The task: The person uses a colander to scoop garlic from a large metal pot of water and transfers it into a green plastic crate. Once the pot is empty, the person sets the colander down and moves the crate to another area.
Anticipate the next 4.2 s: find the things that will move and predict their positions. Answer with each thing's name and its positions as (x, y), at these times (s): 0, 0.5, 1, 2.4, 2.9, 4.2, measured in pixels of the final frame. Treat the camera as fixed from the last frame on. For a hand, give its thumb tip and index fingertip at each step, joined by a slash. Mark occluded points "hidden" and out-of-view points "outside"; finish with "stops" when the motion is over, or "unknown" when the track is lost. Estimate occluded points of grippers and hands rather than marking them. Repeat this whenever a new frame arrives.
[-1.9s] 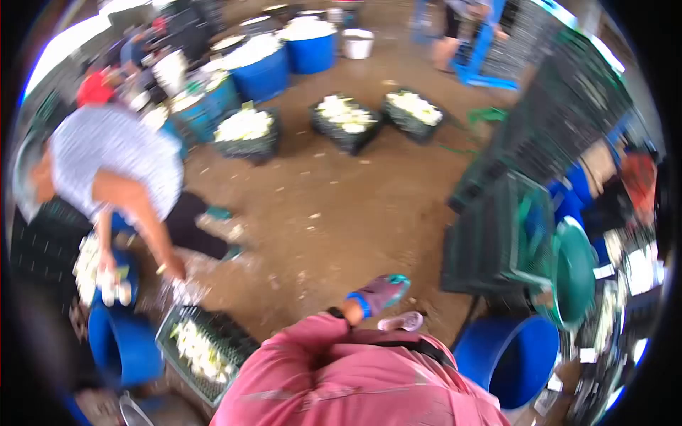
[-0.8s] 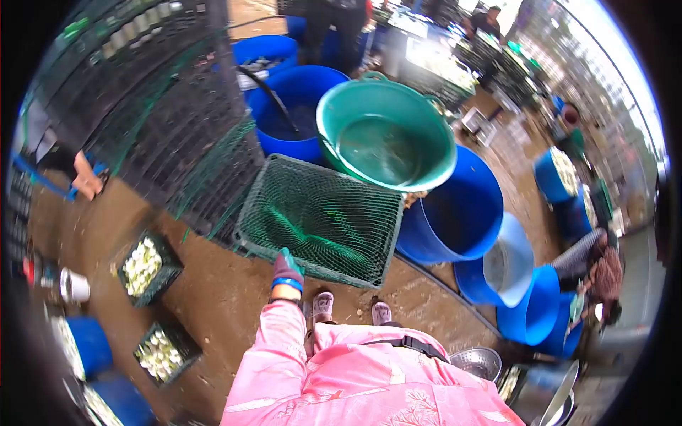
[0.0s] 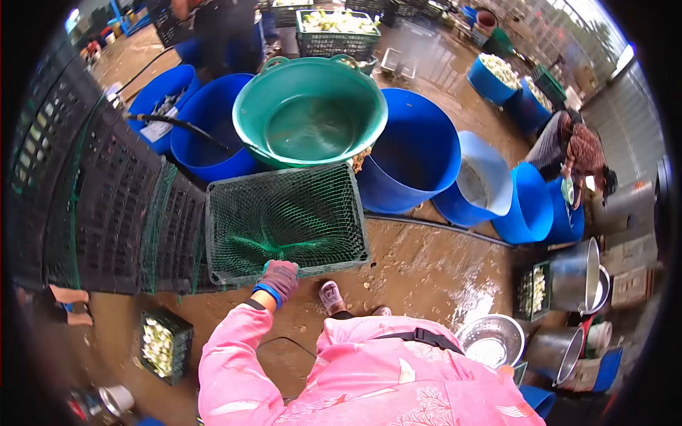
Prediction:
metal colander: (490, 344) (469, 385) (484, 387) (583, 330) (578, 312) (567, 314)
green plastic crate with net lining: (286, 224) (459, 248) (590, 379) (618, 305) (610, 283) (584, 278)
left hand: (299, 277)/(291, 275) (317, 274)/(309, 269) (472, 323)/(469, 318) (585, 305)/(584, 303) (581, 293)/(580, 292) (567, 258)/(564, 257)
right hand: (495, 377)/(497, 377) (477, 407)/(477, 409) (493, 400)/(496, 398) (575, 342)/(575, 337) (574, 323)/(574, 323) (567, 322)/(564, 322)

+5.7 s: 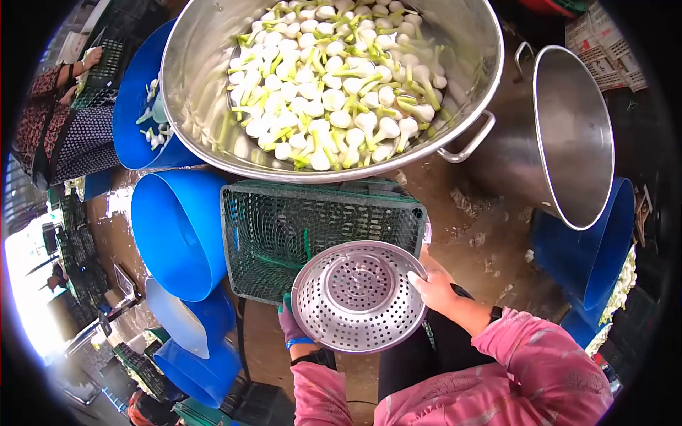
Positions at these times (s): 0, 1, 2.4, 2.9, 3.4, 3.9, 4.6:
metal colander: (359, 295) outside (298, 82) (295, 32) (273, 369) (309, 369) outside
green plastic crate with net lining: (314, 240) (292, 257) stops
scoop of garlic bulbs: hidden hidden (305, 118) (336, 55) (321, 323) (307, 261) (307, 261)
left hand: (288, 293)/(300, 287) (184, 274)/(182, 254) (173, 110)/(148, 116) (150, 127)/(132, 139) (172, 349)/(176, 328) (231, 363)/(243, 347) (180, 134)/(167, 150)
right hand: (411, 274)/(410, 268) (456, 9)/outside (342, 71)/(340, 72) outside (348, 316)/(341, 317) (363, 328)/(366, 349) outside

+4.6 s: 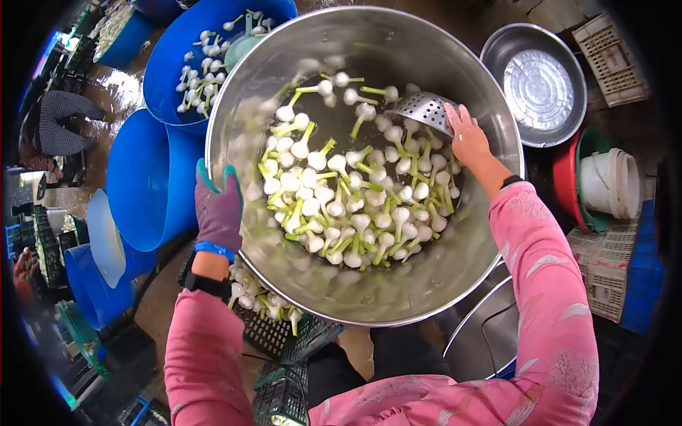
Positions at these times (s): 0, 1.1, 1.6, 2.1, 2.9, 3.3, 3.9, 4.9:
metal colander: (426, 113) (329, 204) (327, 159) (353, 157) (205, 347) (215, 345) (279, 344) (300, 310)
scoop of garlic bulbs: hidden (304, 192) (314, 155) (348, 149) (269, 283) (234, 280) (236, 288) (236, 288)
left hand: (230, 170)/(206, 163) (232, 175)/(208, 162) (224, 187)/(202, 174) (207, 174)/(184, 166) (118, 316)/(122, 287) (166, 314)/(173, 313) (202, 359)/(211, 346) (251, 353)/(241, 342)
right hand: (462, 131)/(453, 104) (350, 213)/(352, 211) (348, 184)/(350, 180) (380, 187)/(384, 173) (307, 373)/(295, 341) (257, 341)/(245, 351) (327, 382)/(323, 374) (360, 372)/(355, 358)

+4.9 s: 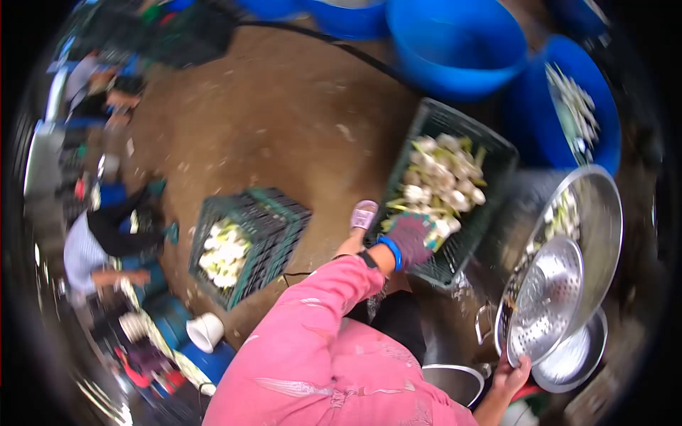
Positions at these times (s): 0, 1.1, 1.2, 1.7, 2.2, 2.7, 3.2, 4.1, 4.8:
metal colander: (546, 301) (328, 175) (285, 177) (319, 62) (301, 19) (307, 8) outside (150, 83) (174, 25)
left hand: (430, 246)/(428, 227) (179, 294)/(182, 279) (181, 282)/(181, 267) (142, 179)/(148, 175) (127, 111)/(133, 116) (140, 49)/(143, 53) (147, 36)/(148, 34) (165, 40)/(169, 39) (160, 41)/(163, 42)
right hand: (522, 357)/(524, 347) (373, 224)/(376, 214) (313, 201)/(316, 200) (340, 63)/(346, 68) (308, 16)/(312, 20) (312, 15)/(319, 16) outside (133, 84)/(135, 87) (181, 19)/(185, 23)

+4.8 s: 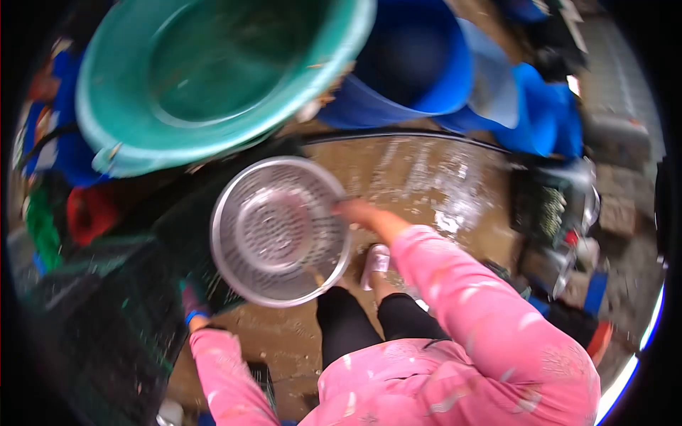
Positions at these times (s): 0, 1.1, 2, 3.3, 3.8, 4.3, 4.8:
metal colander: (282, 231) (573, 244) (586, 258) (578, 227) (586, 244) (584, 263) (598, 247)
green plastic crate with net lining: (208, 229) (542, 183) (587, 232) (579, 209) (579, 215) (570, 205) (575, 212)
left hand: (187, 276)/(195, 271) (598, 216)/(590, 211) (605, 207)/(601, 206) (594, 188)/(592, 182) (599, 205)/(600, 198) (580, 224)/(575, 222) (583, 226)/(581, 222)
right hand: (330, 211)/(335, 212) (576, 256)/(571, 251) (587, 280)/(585, 277) (583, 241)/(579, 242) (589, 258)/(586, 257) (581, 276)/(580, 273) (595, 261)/(593, 256)

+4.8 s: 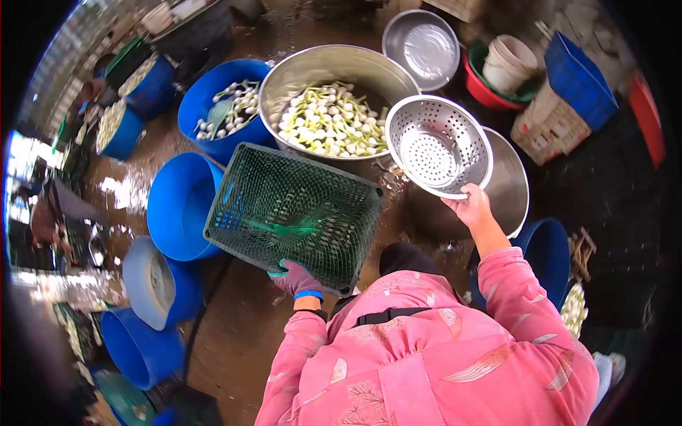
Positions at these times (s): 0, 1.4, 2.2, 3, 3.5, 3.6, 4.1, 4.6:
metal colander: (439, 147) (307, 103) (244, 140) (250, 144) (339, 106) (349, 111) (353, 75) (325, 102)
left hand: (282, 262)/(271, 264) (271, 258)/(264, 269) (272, 275)/(259, 280) (270, 275)/(260, 276) (231, 247)/(217, 246) (242, 175)/(227, 170) (264, 108)/(248, 106) (270, 112)/(256, 103)
right hand: (463, 188)/(454, 178) (349, 117)/(337, 121) (291, 148)/(283, 151) (292, 143)/(289, 147) (375, 114)/(366, 117) (377, 116)/(372, 117) (371, 84)/(369, 69) (342, 105)/(342, 97)

